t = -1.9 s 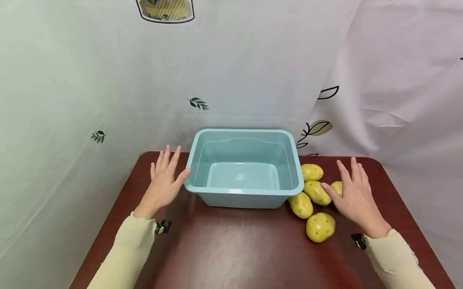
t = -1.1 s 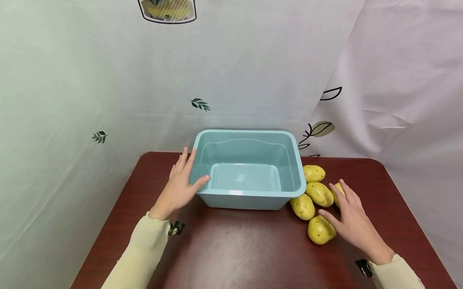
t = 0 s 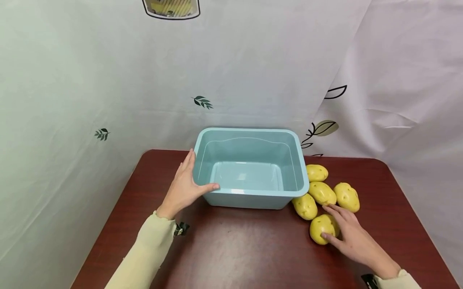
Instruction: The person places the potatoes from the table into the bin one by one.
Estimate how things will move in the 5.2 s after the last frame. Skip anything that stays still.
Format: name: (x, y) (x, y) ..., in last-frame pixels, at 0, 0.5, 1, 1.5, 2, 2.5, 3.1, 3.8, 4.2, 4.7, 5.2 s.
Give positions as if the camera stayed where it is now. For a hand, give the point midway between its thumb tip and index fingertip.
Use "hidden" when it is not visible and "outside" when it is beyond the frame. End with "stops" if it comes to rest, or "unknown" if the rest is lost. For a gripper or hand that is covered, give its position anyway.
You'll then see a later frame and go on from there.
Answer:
yellow potato: (324, 230) (324, 230) (324, 229) (324, 229) (324, 230) (324, 230) (323, 226) (324, 216) (326, 210) (328, 203) (327, 194)
right hand: (321, 224) (320, 228) (324, 233) (324, 231) (324, 232) (324, 233) (324, 229) (325, 219) (328, 214) (330, 207) (329, 198)

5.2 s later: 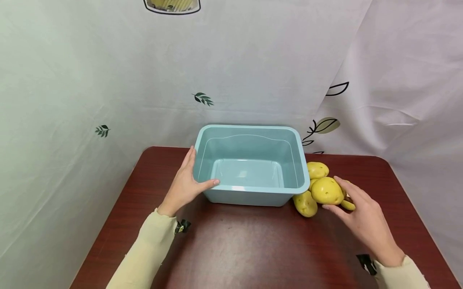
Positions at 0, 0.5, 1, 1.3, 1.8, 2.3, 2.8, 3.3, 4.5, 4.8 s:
yellow potato: (328, 191) (327, 185) (323, 180) (323, 177) (318, 173) (312, 166) (305, 165) (298, 166) (290, 165) (288, 166)
right hand: (330, 196) (331, 188) (328, 184) (326, 181) (321, 176) (314, 170) (307, 168) (298, 168) (288, 167) (287, 168)

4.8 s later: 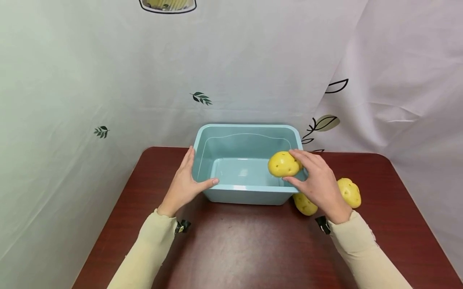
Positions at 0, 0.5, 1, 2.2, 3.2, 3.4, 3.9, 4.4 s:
yellow potato: (285, 165) (282, 166) (282, 166) (221, 168) stops
right hand: (286, 167) (284, 168) (283, 168) (296, 167) (314, 173) (315, 176) (311, 181) (308, 187)

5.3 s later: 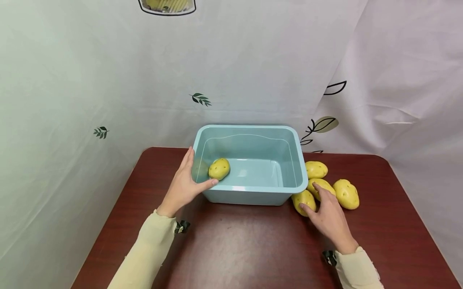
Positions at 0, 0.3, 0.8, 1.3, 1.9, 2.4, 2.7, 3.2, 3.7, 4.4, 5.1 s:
yellow potato: (304, 202) (304, 202) (303, 202) (302, 201) (302, 201) (302, 200) (303, 201) (305, 200) (308, 199) (312, 199) (318, 196)
right hand: (308, 196) (304, 198) (304, 202) (303, 203) (303, 203) (304, 202) (304, 203) (307, 202) (309, 200) (314, 200) (319, 197)

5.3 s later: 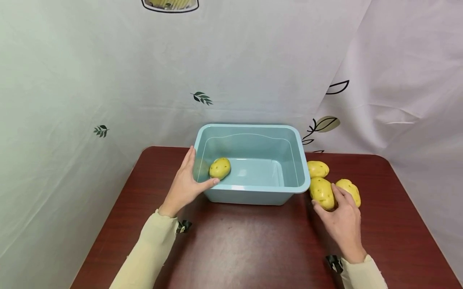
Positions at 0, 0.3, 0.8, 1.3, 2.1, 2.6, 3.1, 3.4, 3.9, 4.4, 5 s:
yellow potato: (322, 193) (324, 192) (325, 188) (327, 185) (326, 179) (324, 175) (322, 171) (320, 168) (313, 167) (303, 164) (295, 162)
right hand: (323, 195) (326, 194) (327, 191) (329, 188) (332, 183) (327, 178) (325, 173) (322, 171) (317, 169) (308, 166) (299, 165)

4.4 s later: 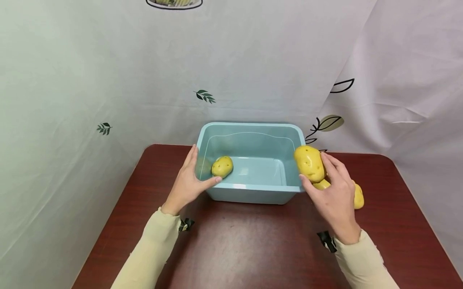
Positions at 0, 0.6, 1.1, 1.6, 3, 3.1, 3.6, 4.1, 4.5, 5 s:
yellow potato: (310, 164) (301, 162) (296, 159) (292, 156) (273, 166) stops
right hand: (311, 165) (302, 164) (296, 162) (290, 161) (281, 164) (282, 164) (295, 163) (306, 164) (315, 164) (322, 168)

